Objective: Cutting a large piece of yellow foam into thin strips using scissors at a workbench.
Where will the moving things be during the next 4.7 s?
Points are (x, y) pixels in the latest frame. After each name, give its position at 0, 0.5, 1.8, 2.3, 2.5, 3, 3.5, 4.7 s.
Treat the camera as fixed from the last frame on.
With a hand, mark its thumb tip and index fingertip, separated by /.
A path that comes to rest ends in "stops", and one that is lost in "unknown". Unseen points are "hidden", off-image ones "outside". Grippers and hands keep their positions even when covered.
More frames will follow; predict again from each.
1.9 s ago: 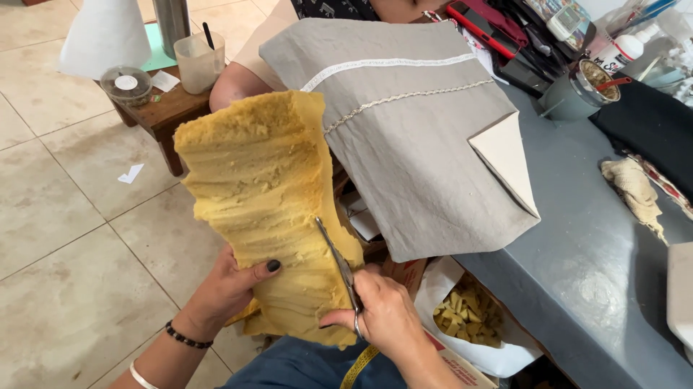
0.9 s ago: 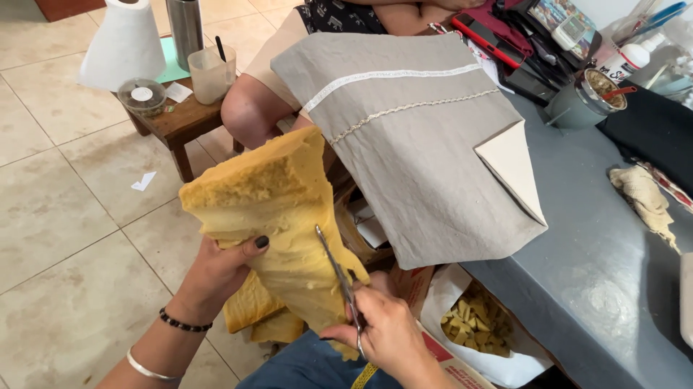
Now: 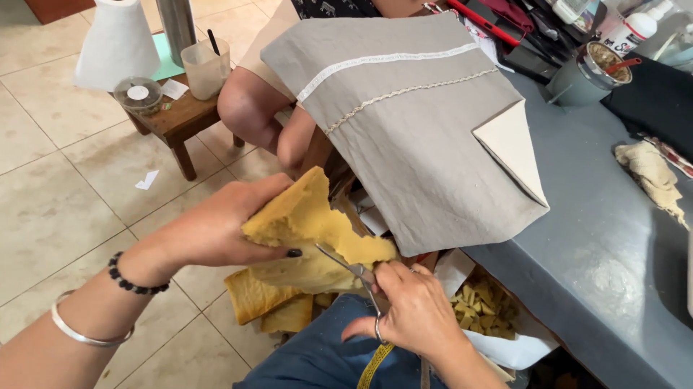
metal scissors: (360, 272) (360, 288) (371, 269) (369, 264) (363, 259) (359, 267) (362, 271) (368, 289)
large yellow foam piece: (305, 238) (299, 235) (332, 256) (340, 235) (344, 236) (323, 251) (321, 246) (342, 266)
left hand: (286, 252)/(297, 206) (285, 238)/(299, 190) (319, 238)/(328, 222) (333, 238)/(329, 208) (332, 235)/(328, 222) (334, 243)/(325, 215) (326, 250)/(322, 231) (341, 304)/(355, 236)
right hand: (345, 339)/(384, 299) (358, 312)/(382, 309) (355, 324)/(390, 278) (345, 326)/(384, 288) (333, 318)/(376, 282) (338, 325)/(367, 306) (346, 305)/(368, 314) (359, 317)/(370, 331)

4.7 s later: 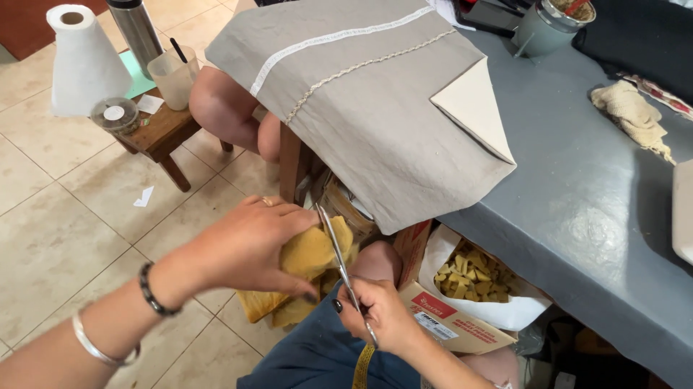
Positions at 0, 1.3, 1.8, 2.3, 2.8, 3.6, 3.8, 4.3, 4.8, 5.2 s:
metal scissors: (343, 272) (337, 266) (340, 278) (341, 292) (397, 233) (347, 231) (381, 225) (445, 252) (515, 280) (517, 322)
large yellow foam piece: (310, 254) (295, 266) (289, 259) (290, 262) (293, 241) (161, 153) (200, 194) (283, 265) (278, 262) (271, 287)
thin yellow foam strip: hidden hidden hidden hidden hidden (320, 289) (323, 278) (362, 287) (397, 294) (448, 311)
left hand: (312, 291)/(320, 223) (284, 298)/(332, 276) (268, 289)/(286, 270) (273, 293)/(312, 253) (265, 265)/(280, 238) (223, 154)/(214, 180) (189, 215)/(187, 198) (245, 277)/(238, 271) (267, 267)/(260, 261) (427, 328)/(443, 282)
right hand: (336, 301)/(350, 313) (336, 295)/(353, 301) (337, 308)/(361, 319) (352, 343)/(360, 329) (351, 299)/(358, 239) (322, 251)/(326, 245) (345, 250)/(346, 237) unknown

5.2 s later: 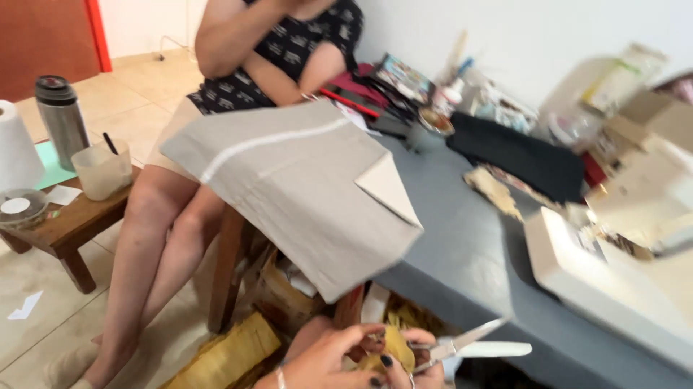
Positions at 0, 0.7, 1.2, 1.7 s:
metal scissors: (446, 350) outside (441, 379) (452, 380)
thin yellow foam strip: (392, 351) (414, 372) (373, 354) (383, 341)
left hand: (377, 365)/(384, 325) (407, 381)/(395, 377) outside (414, 377)/(398, 365)
right hand: (387, 354)/(405, 337) outside outside/(442, 369) outside/(461, 384)

